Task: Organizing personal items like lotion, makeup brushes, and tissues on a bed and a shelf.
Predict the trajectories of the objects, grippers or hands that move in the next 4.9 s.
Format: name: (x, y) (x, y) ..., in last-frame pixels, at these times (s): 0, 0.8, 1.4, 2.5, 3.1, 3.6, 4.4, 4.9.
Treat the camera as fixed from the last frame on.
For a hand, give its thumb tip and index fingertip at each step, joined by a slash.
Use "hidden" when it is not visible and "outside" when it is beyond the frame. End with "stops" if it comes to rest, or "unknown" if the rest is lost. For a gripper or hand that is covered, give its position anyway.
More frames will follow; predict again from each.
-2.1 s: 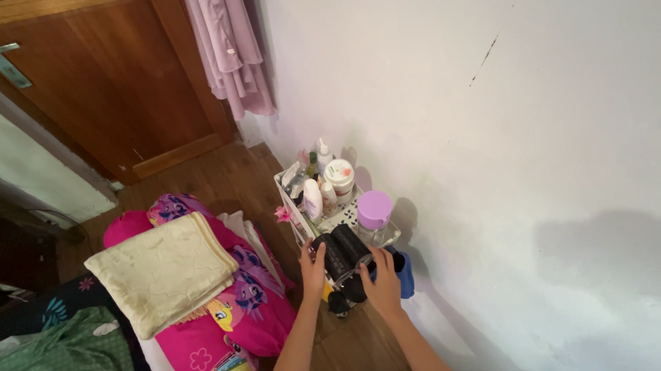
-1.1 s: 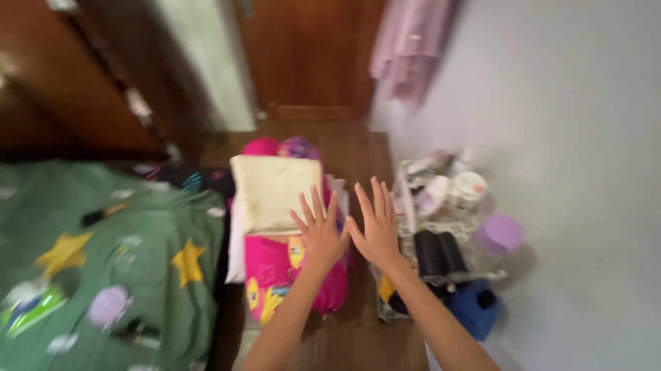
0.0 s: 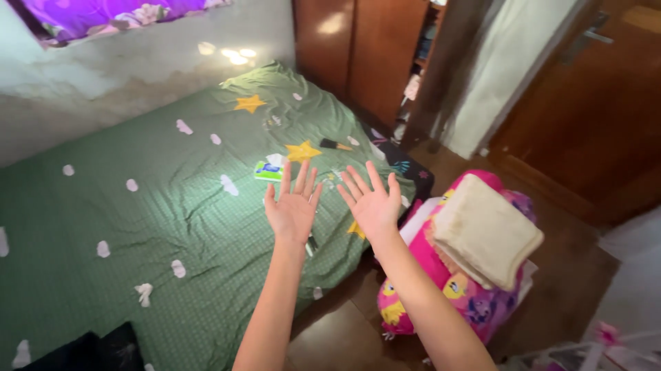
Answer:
round hairbrush with mint handle: (309, 248) (309, 248) (309, 248) (297, 188) (380, 201) (476, 232) (642, 303) (616, 363)
left hand: (270, 183)/(286, 159) (289, 194)/(281, 178) (288, 236)/(283, 222) (290, 214)/(297, 191) (367, 194)/(385, 175) (460, 250)/(459, 241) (618, 276)/(652, 297) (587, 300)/(596, 299)
right hand: (393, 173)/(367, 160) (293, 186)/(297, 166) (290, 233)/(290, 219) (296, 217)/(296, 209) (376, 205)/(384, 195) (481, 238)/(490, 233) (658, 334)/(649, 313) outside

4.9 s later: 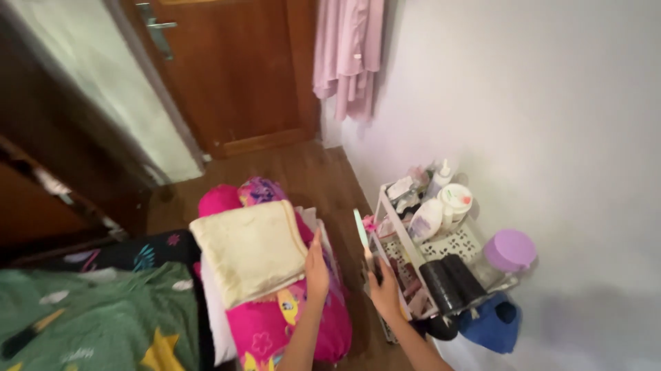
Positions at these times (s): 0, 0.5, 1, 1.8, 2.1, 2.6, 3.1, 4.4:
round hairbrush with mint handle: (368, 248) (392, 250) (397, 240) hidden hidden hidden hidden hidden
left hand: (315, 243)/(321, 230) (362, 255)/(364, 247) (383, 256)/(381, 246) (369, 271)/(357, 251) (330, 277)/(316, 250) (271, 265)/(240, 242) (148, 313)/(86, 302) outside
right hand: (369, 271)/(379, 254) (393, 276)/(406, 263) (402, 261)/(409, 254) (377, 267)/(387, 249) (345, 267)/(355, 236) (285, 263)/(280, 225) (172, 306)/(138, 264) outside

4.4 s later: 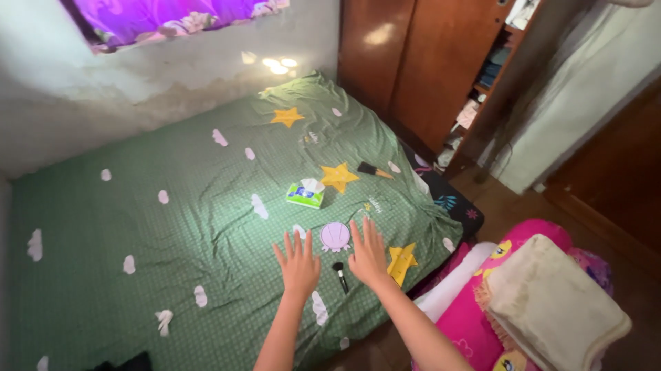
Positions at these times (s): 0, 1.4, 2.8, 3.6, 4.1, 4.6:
black makeup brush: (341, 276) (341, 264) (397, 222) (480, 257) (607, 355) outside
left hand: (318, 257)/(307, 231) (341, 276)/(336, 261) (395, 242)/(386, 238) (489, 243)/(487, 240) (656, 341)/(658, 343) outside
right hand: (353, 255)/(354, 221) (342, 274)/(344, 266) (395, 217)/(409, 211) (497, 275)/(492, 275) outside/(597, 364) outside

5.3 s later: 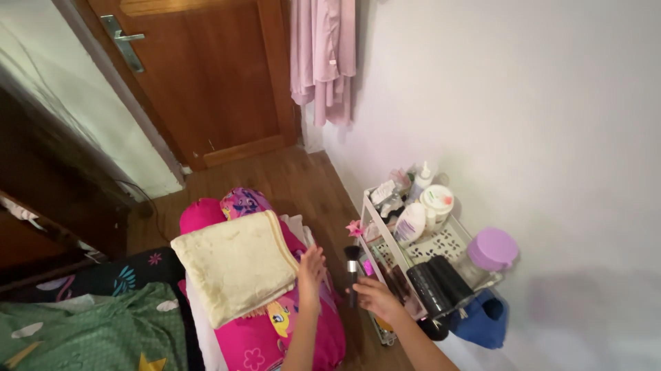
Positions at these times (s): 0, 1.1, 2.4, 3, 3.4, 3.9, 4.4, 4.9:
black makeup brush: (352, 274) (387, 241) hidden hidden hidden hidden hidden hidden
left hand: (301, 256)/(314, 245) (307, 257)/(321, 250) outside/(119, 370) outside outside outside outside outside
right hand: (356, 288)/(352, 284) (392, 250)/(393, 248) (206, 301)/(187, 274) outside outside outside outside outside

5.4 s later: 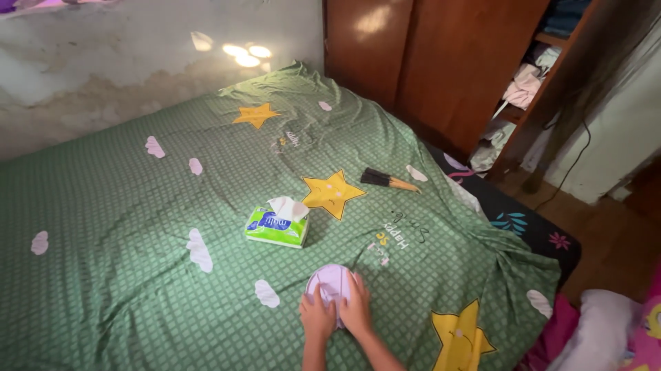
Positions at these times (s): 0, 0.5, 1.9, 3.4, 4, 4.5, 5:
lilac round mirror: (333, 289) (337, 267) outside hidden hidden hidden hidden
left hand: (334, 302)/(315, 282) (339, 274)/(323, 251) outside unknown
right hand: (343, 298)/(347, 271) (360, 273)/(358, 243) outside unknown

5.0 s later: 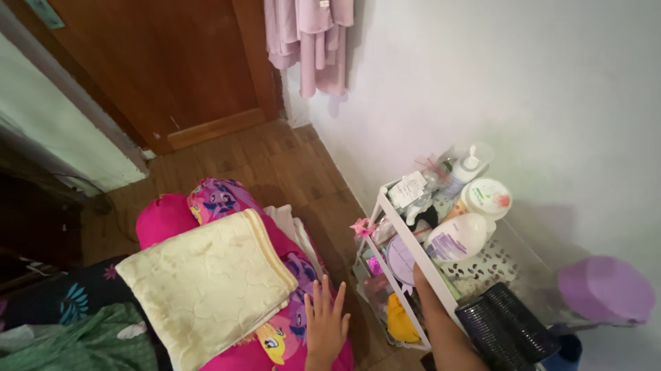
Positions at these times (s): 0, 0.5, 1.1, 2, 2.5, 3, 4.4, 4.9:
lilac round mirror: (403, 260) (388, 258) (392, 284) hidden hidden hidden hidden hidden
left hand: (348, 314)/(340, 282) (347, 316)/(340, 285) (304, 335)/(282, 304) outside unknown
right hand: (466, 338)/(464, 323) (405, 258)/(409, 251) (326, 310)/(336, 272) outside unknown

